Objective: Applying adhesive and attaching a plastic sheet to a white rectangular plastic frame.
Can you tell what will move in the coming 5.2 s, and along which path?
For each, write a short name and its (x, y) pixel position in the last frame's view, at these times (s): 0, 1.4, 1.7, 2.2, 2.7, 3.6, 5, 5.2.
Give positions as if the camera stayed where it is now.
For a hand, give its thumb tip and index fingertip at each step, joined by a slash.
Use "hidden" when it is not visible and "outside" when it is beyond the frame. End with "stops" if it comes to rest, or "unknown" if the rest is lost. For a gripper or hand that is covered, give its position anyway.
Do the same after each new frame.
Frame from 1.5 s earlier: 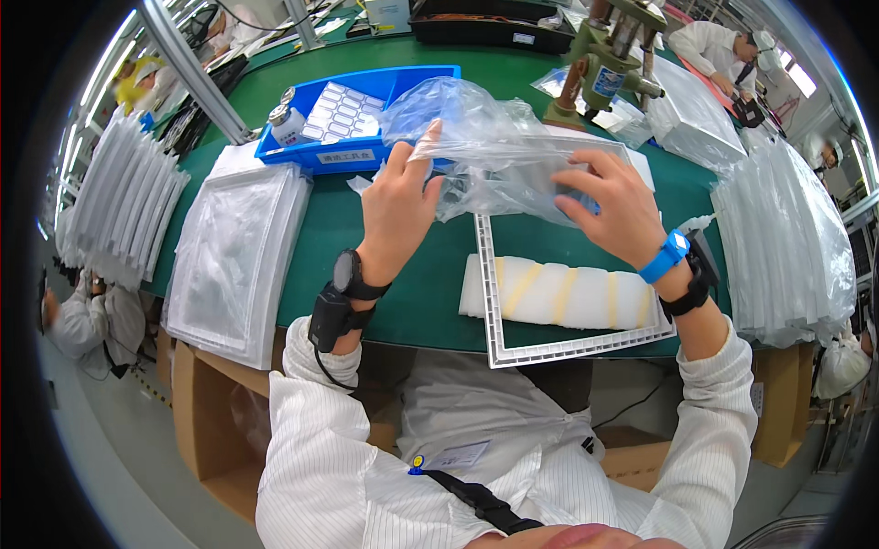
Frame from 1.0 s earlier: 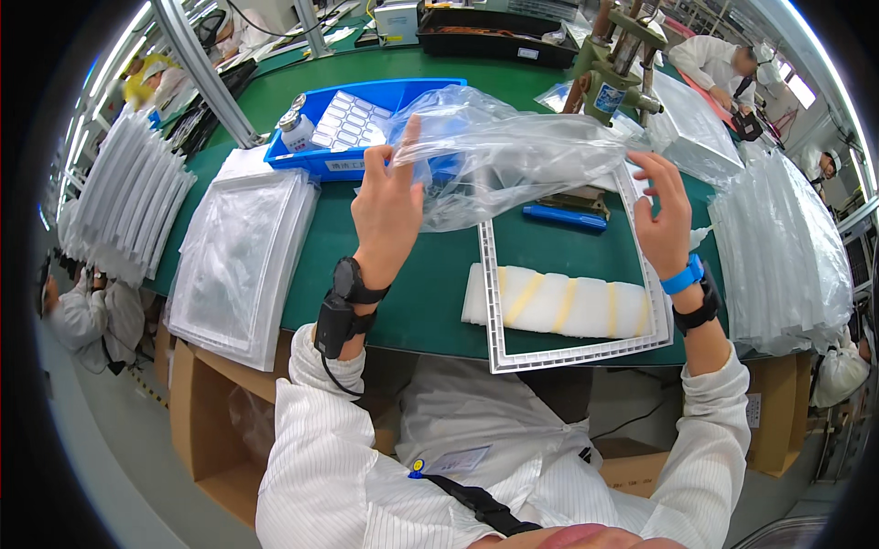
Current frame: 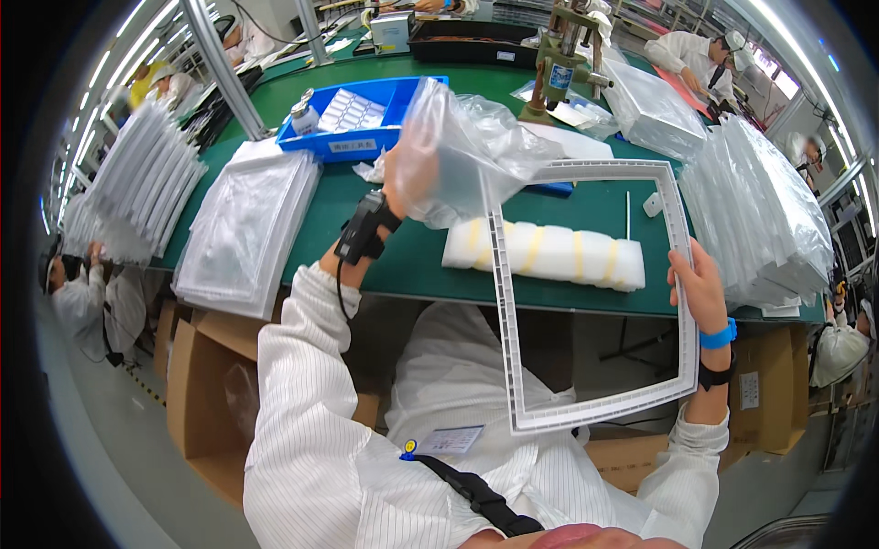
white rectangular plastic frame: (593, 288) (435, 325) (447, 287) (457, 293) (462, 288) (481, 327) (500, 327) (506, 333)
clear plastic bag: (470, 151) (383, 121) (352, 146) (356, 157) (382, 183) (469, 230) (498, 320) (505, 325)
left hand: (430, 154)/(434, 126) (401, 117)/(406, 87) (347, 148)/(364, 126) (304, 241)/(309, 226) (349, 302)/(351, 294) (409, 308)/(401, 271) (433, 399)/(425, 357) (433, 403)/(425, 363)
right hand: (672, 251)/(665, 245) (483, 222)/(484, 227) (491, 202)/(491, 207) (507, 205)/(504, 210) (537, 218)/(527, 210) (596, 245)/(589, 230) (562, 425)/(564, 426) (557, 435)/(560, 434)

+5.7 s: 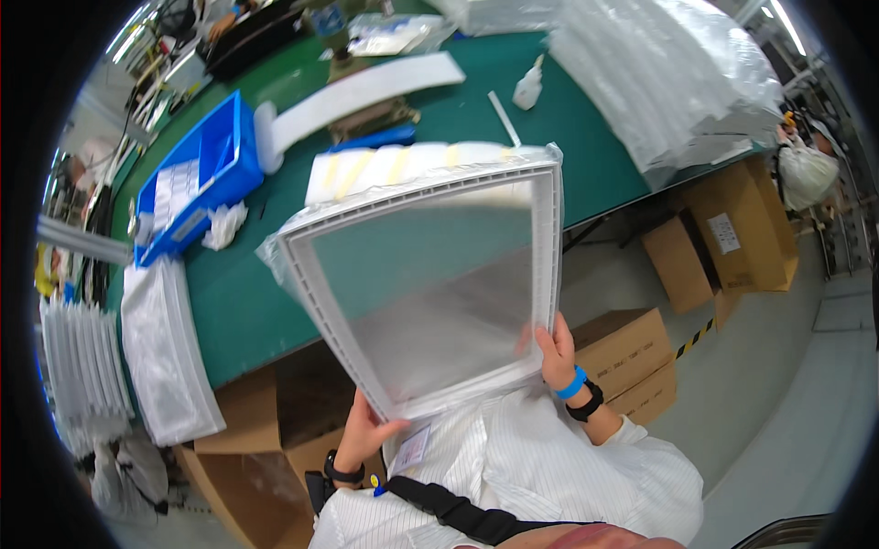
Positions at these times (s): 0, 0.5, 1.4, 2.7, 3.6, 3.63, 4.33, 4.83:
white rectangular plastic frame: (433, 288) (708, 110) (706, 29) outside stops
clear plastic bag: (429, 281) (704, 120) (707, 32) outside stops
left hand: (406, 421)/(382, 375) (496, 334)/(500, 327) (476, 334)/(482, 332) (389, 277)/(425, 414) (315, 75)/(303, 267) (313, 76)/(301, 269) (313, 74)/(298, 282) (261, 79)/(292, 287)
right hand: (539, 328)/(534, 315) (801, 198)/(787, 183) (782, 68)/(781, 71) (592, 65)/(582, 64) (577, 79)/(568, 83) stops

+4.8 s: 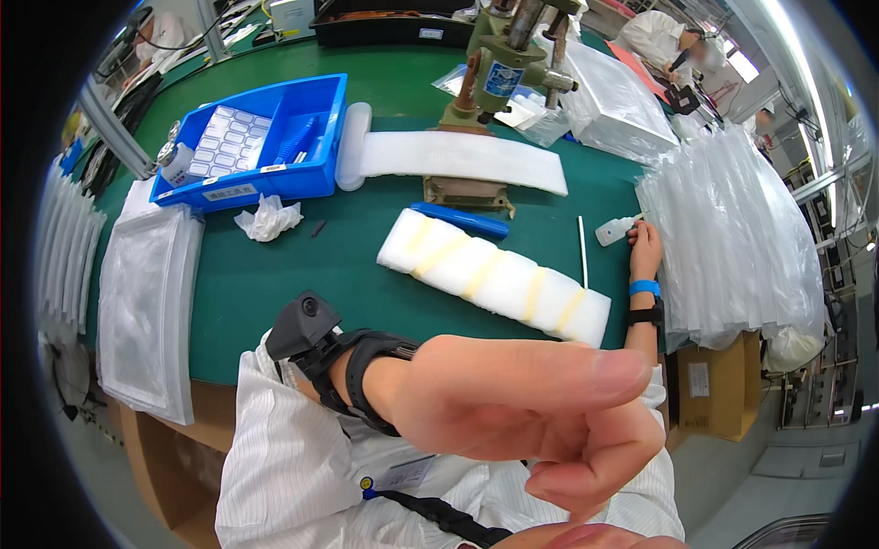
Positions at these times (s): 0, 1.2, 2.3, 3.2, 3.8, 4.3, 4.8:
left hand: (644, 331)/(522, 478) (635, 293)/(519, 475) (622, 294)/(520, 472) (610, 299)/(519, 481) (598, 292)/(503, 488) (591, 284)/(501, 475) (561, 283)/(475, 482)

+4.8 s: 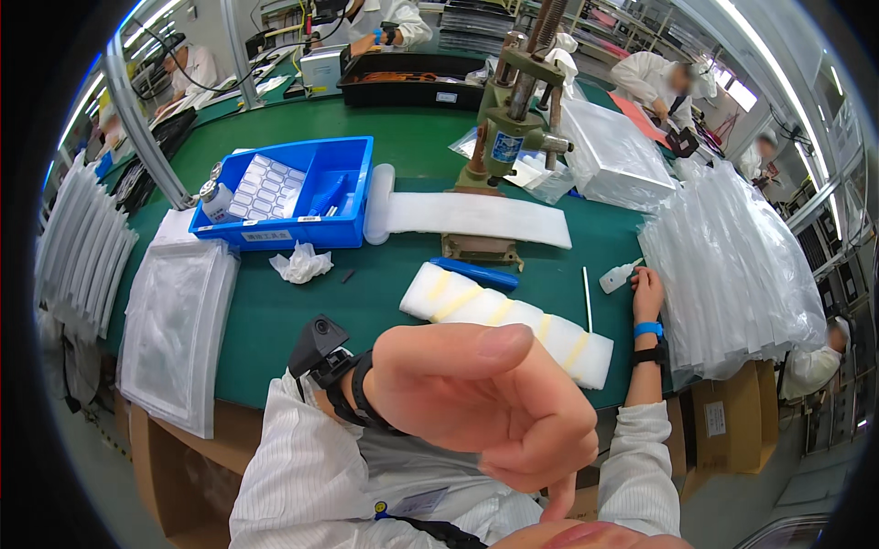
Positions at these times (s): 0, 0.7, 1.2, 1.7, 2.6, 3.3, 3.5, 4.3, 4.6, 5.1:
left hand: (514, 291)/(470, 456) (507, 296)/(465, 468) (504, 292)/(462, 464) (482, 294)/(454, 474) (515, 288)/(469, 469) (555, 520)/(616, 510) (555, 525)/(611, 518) (556, 545)/(571, 536) outside/(562, 536) (560, 542)/(558, 526)

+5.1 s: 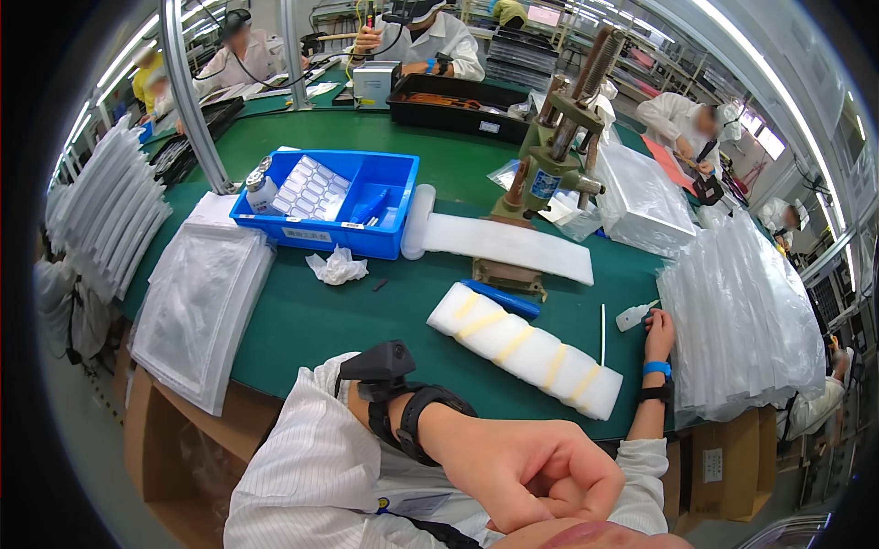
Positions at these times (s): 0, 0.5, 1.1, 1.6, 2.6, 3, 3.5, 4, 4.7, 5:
white rectangular plastic frame: (195, 310) (195, 310) (195, 310) (195, 310) (195, 310) (191, 297) (152, 309) (336, 282) (485, 276) (510, 281)
clear plastic bag: (195, 307) (195, 307) (195, 307) (195, 307) (195, 307) (190, 292) (152, 303) (335, 271) (238, 296) (178, 468)
left hand: (564, 538)/(561, 526) (564, 535)/(563, 525) (569, 533)/(568, 525) (564, 535)/(565, 525) (377, 403)/(378, 372) (226, 341)/(214, 339) (188, 356)/(177, 356) (286, 421)/(286, 405) (163, 405)/(164, 382) (199, 523)/(194, 523)
right hand: (657, 312)/(650, 311) (658, 311)/(651, 312) (656, 311)/(649, 311) (659, 313)/(652, 312) (666, 296)/(660, 291) (669, 301)/(662, 295) (700, 320)/(695, 311) (582, 342)/(557, 296) (657, 346)/(647, 300) (651, 338)/(640, 292)

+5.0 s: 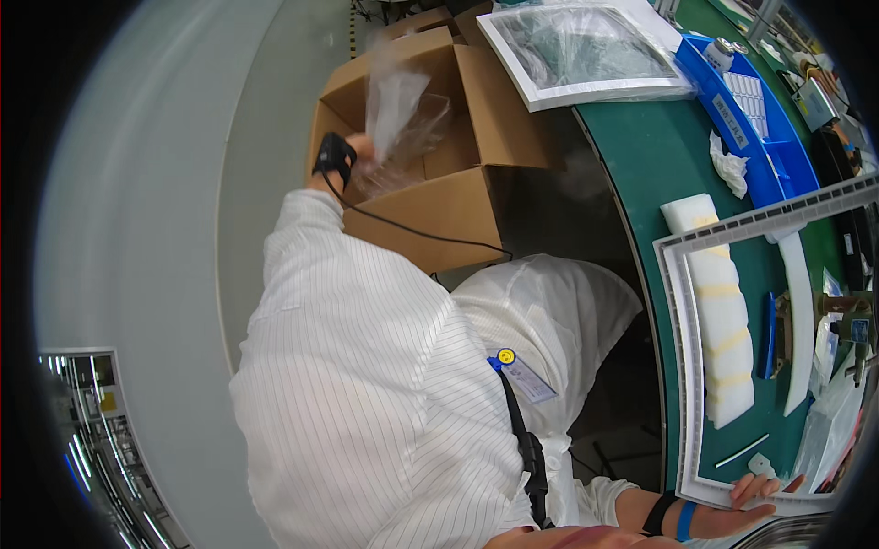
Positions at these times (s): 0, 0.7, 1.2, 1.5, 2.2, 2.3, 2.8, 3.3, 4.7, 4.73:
white rectangular plastic frame: (783, 350) (735, 354) (746, 354) (746, 347) (747, 354) (748, 356) (756, 353) stops
clear plastic bag: (391, 110) hidden hidden hidden hidden hidden hidden (500, 96) stops
white foam block with yellow tape: (717, 305) (717, 305) (709, 375) stops
thin white strip: (742, 452) (742, 452) (742, 452) (742, 452) (742, 452) (742, 452) (723, 481) (755, 451) (807, 294) (807, 304)
blue utility knife: (769, 335) (769, 335) (769, 335) (769, 335) (769, 335) (769, 335) (769, 335) (769, 335) (817, 380) (816, 380)
left hand: (352, 153)/(347, 150) (674, 244)/(725, 231) (676, 286)/(748, 239) (672, 299)/(742, 280) (673, 293)/(721, 276) (672, 294)/(724, 278) (757, 260)/(781, 264) (759, 430)/(783, 438) (813, 310)/(817, 319) (810, 311)/(816, 319)
right hand: (777, 502)/(799, 475) (741, 496)/(753, 471) (764, 447)/(765, 433) (767, 439)/(760, 428) (737, 491)/(736, 482) (725, 491)/(724, 491) (707, 499)/(705, 500) (754, 489)/(753, 485) (811, 393)/(822, 375) (811, 391)/(823, 373)

